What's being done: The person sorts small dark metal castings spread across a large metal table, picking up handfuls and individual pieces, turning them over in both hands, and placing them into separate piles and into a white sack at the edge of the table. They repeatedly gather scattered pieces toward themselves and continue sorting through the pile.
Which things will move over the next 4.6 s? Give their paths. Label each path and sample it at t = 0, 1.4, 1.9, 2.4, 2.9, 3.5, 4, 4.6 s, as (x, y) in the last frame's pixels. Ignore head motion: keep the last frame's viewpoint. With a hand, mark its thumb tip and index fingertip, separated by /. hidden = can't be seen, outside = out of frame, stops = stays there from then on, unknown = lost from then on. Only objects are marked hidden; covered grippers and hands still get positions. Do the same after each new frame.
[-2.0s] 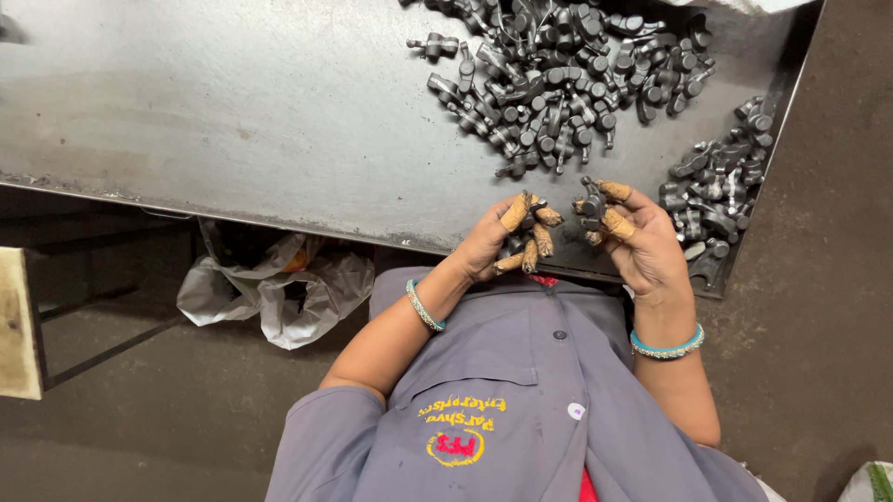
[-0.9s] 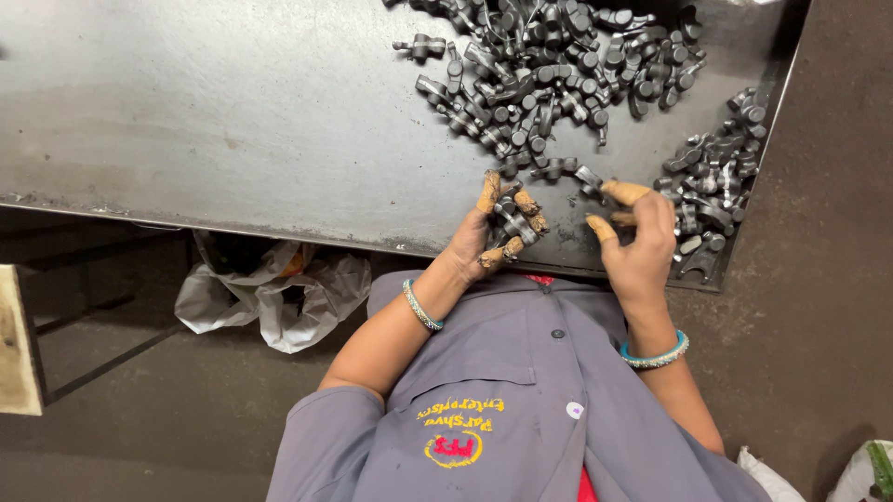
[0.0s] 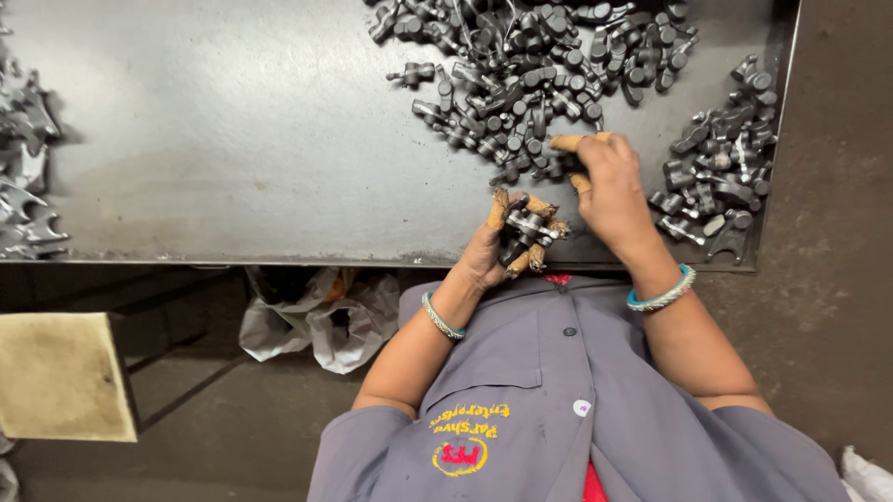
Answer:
handful of dark metal castings: (525, 230) (508, 201) hidden hidden hidden hidden hidden hidden
small dark metal casting: hidden hidden (573, 141) (575, 175) (584, 184) (574, 198) (515, 216) hidden
small dark metal casting: hidden hidden hidden hidden hidden (545, 145) (545, 145) (608, 160)
left hand: (501, 201)/(531, 196) (476, 158)/(522, 170) outside (489, 197)/(474, 167) (514, 194)/(503, 185) (560, 217)/(554, 197) (519, 184)/(538, 195) (524, 189)/(535, 192)
right hand: (576, 175)/(567, 145) (554, 160)/(559, 112) (560, 155)/(568, 141) (600, 200)/(593, 187) (587, 190)/(594, 165) (601, 199)/(592, 178) (560, 183)/(567, 164) (625, 154)/(609, 144)

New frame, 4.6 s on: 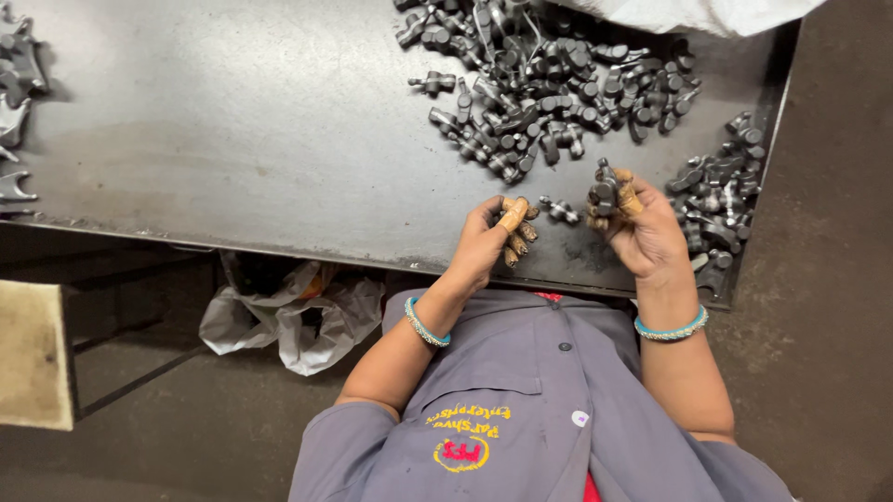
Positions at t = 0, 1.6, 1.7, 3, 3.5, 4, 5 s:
handful of dark metal castings: (513, 230) (497, 237) (489, 232) hidden hidden hidden hidden
left hand: (522, 208)/(531, 213) (490, 209)/(503, 206) (482, 193)/(502, 200) (493, 70)/outside (408, 119)/(394, 11) (456, 165)/(445, 77) (519, 223)/(482, 140)
right hand: (621, 187)/(607, 176) (551, 225)/(559, 205) (560, 225)/(573, 207) (520, 246)/(531, 231) (550, 257)/(562, 241) (577, 237)/(588, 226) (601, 236)/(584, 209)

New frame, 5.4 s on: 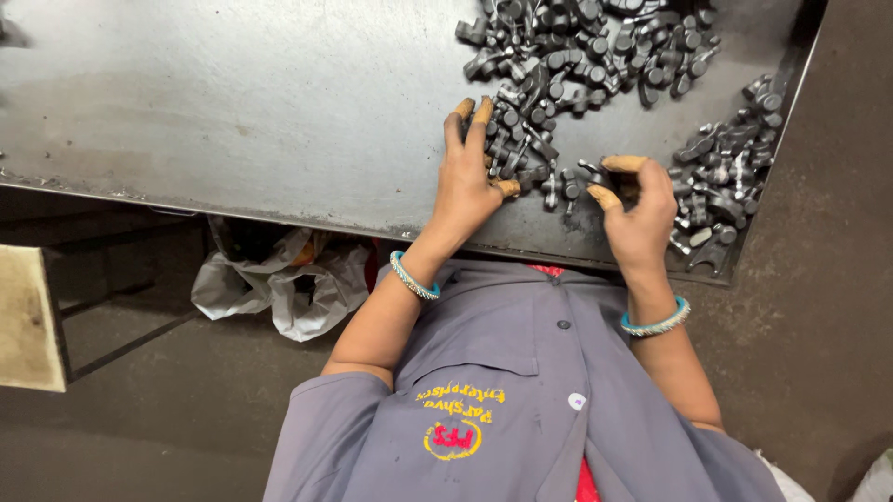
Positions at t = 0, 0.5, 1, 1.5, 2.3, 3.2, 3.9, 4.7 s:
small dark metal casting: (596, 176) (633, 186) (537, 202) (502, 205) hidden hidden hidden hidden
small dark metal casting: hidden hidden hidden (588, 182) (724, 187) hidden hidden hidden
small dark metal casting: hidden hidden hidden hidden hidden (586, 191) (552, 201) hidden
handful of dark metal castings: hidden hidden hidden hidden (501, 206) hidden (517, 218) (520, 214)
left hand: (517, 187)/(486, 98) (534, 167)/(504, 79) (516, 168)/(542, 181) (528, 205)/(530, 187) (511, 183)/(526, 164) (538, 197)/(535, 158) (513, 161)/(550, 186) (512, 158)/(549, 178)
right hand: (592, 188)/(613, 167) (650, 193)/(634, 176) (574, 203)/(579, 184) (585, 203)/(610, 170) (692, 183)/(713, 176) (590, 208)/(604, 182) (582, 209)/(585, 180) (594, 198)/(581, 176)

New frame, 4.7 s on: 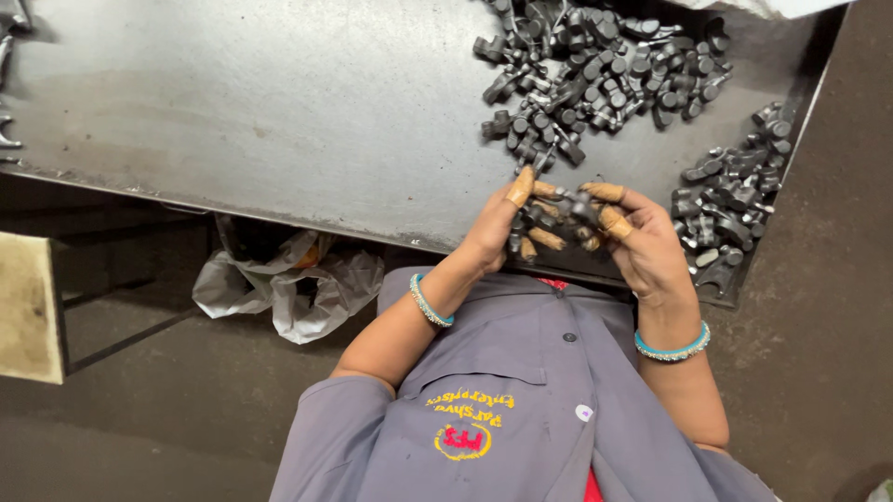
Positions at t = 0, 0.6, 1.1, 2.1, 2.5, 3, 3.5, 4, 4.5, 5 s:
handful of dark metal castings: (527, 226) (467, 162) (505, 201) (531, 237) (537, 241) (542, 243) (531, 238) stops
small dark metal casting: hidden (571, 149) (625, 208) hidden hidden hidden hidden hidden hidden hidden
small dark metal casting: hidden hidden hidden (605, 164) (629, 199) (555, 253) hidden hidden hidden hidden
small dark metal casting: hidden hidden hidden hidden (575, 184) (575, 184) (589, 186) (660, 189) (588, 212) hidden
left hand: (522, 170)/(557, 191) (503, 160)/(481, 106) (540, 208)/(525, 150) (525, 188)/(559, 228) (528, 185)/(574, 228) (527, 189)/(577, 215) (514, 189)/(563, 212) (520, 182)/(573, 222) (521, 183)/(566, 200) (516, 186)/(557, 204)
right hand: (602, 214)/(589, 191) (572, 162)/(586, 144) (637, 218)/(617, 198) (610, 176)/(620, 151) (646, 210)/(630, 188) (604, 208)/(608, 190) (568, 198)/(591, 178) (681, 188)/(663, 183) (614, 203)/(616, 191) (585, 209)/(610, 188)

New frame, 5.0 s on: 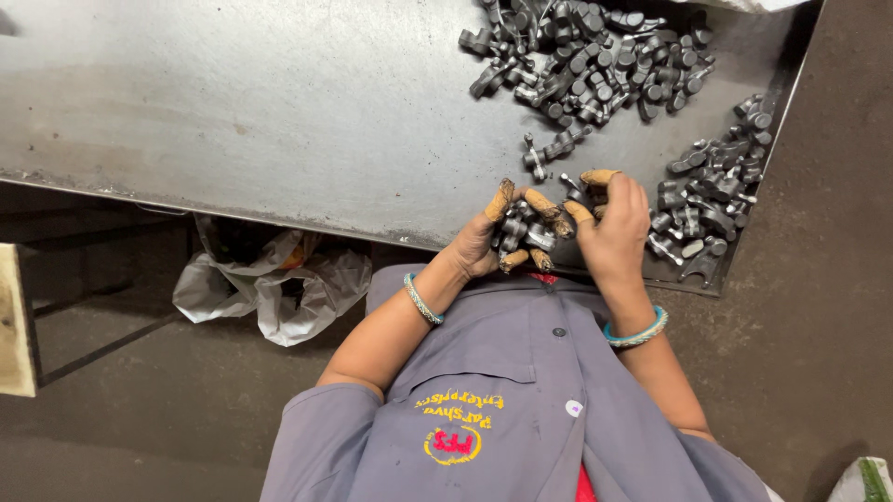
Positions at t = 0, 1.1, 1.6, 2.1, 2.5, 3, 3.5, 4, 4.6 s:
small dark metal casting: hidden hidden (558, 155) (559, 213) (556, 211) (599, 209) (524, 222) hidden hidden
small dark metal casting: hidden hidden hidden hidden hidden hidden (584, 167) (582, 206) (564, 211)
left hand: (502, 182)/(543, 200) outside outside (506, 38)/outside (511, 112)/(465, 63) (532, 189)/(540, 161) (534, 187)/(552, 198) (557, 210)/(561, 189) (538, 198)/(545, 198)
right hand: (571, 204)/(596, 183) outside (563, 187)/(555, 159) (584, 223)/(578, 210) (565, 222)/(571, 201) (622, 204)/(596, 195) (586, 190)/(603, 160) (588, 221)/(610, 200) (571, 226)/(594, 192)

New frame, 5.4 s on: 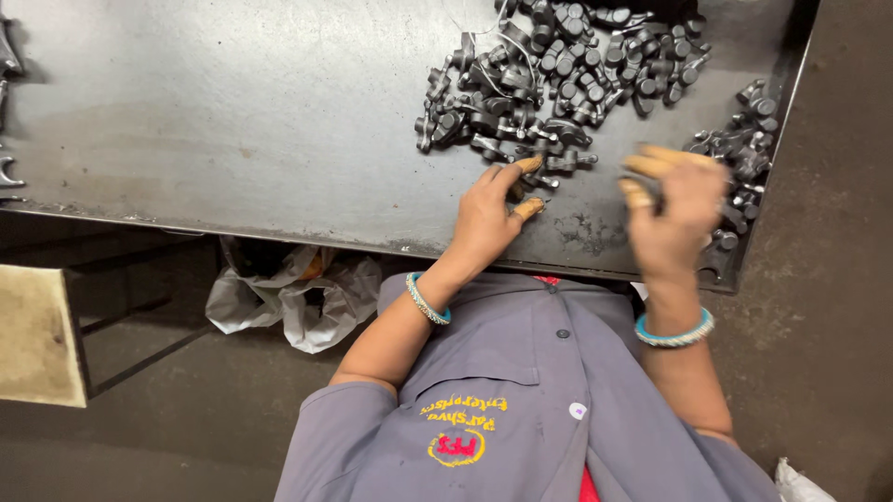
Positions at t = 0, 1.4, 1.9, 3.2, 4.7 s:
handful of dark metal castings: hidden (508, 205) (535, 220) (494, 175) (521, 218)
left hand: (540, 203)/(535, 159) (499, 166)/(526, 185) (534, 177)/(559, 176) (513, 185)/(498, 150) (519, 175)/(549, 174)
right hand: (627, 185)/(636, 170) (575, 200)/(588, 177) (595, 183)/(580, 180) (583, 192)/(597, 161) (573, 214)/(599, 183)

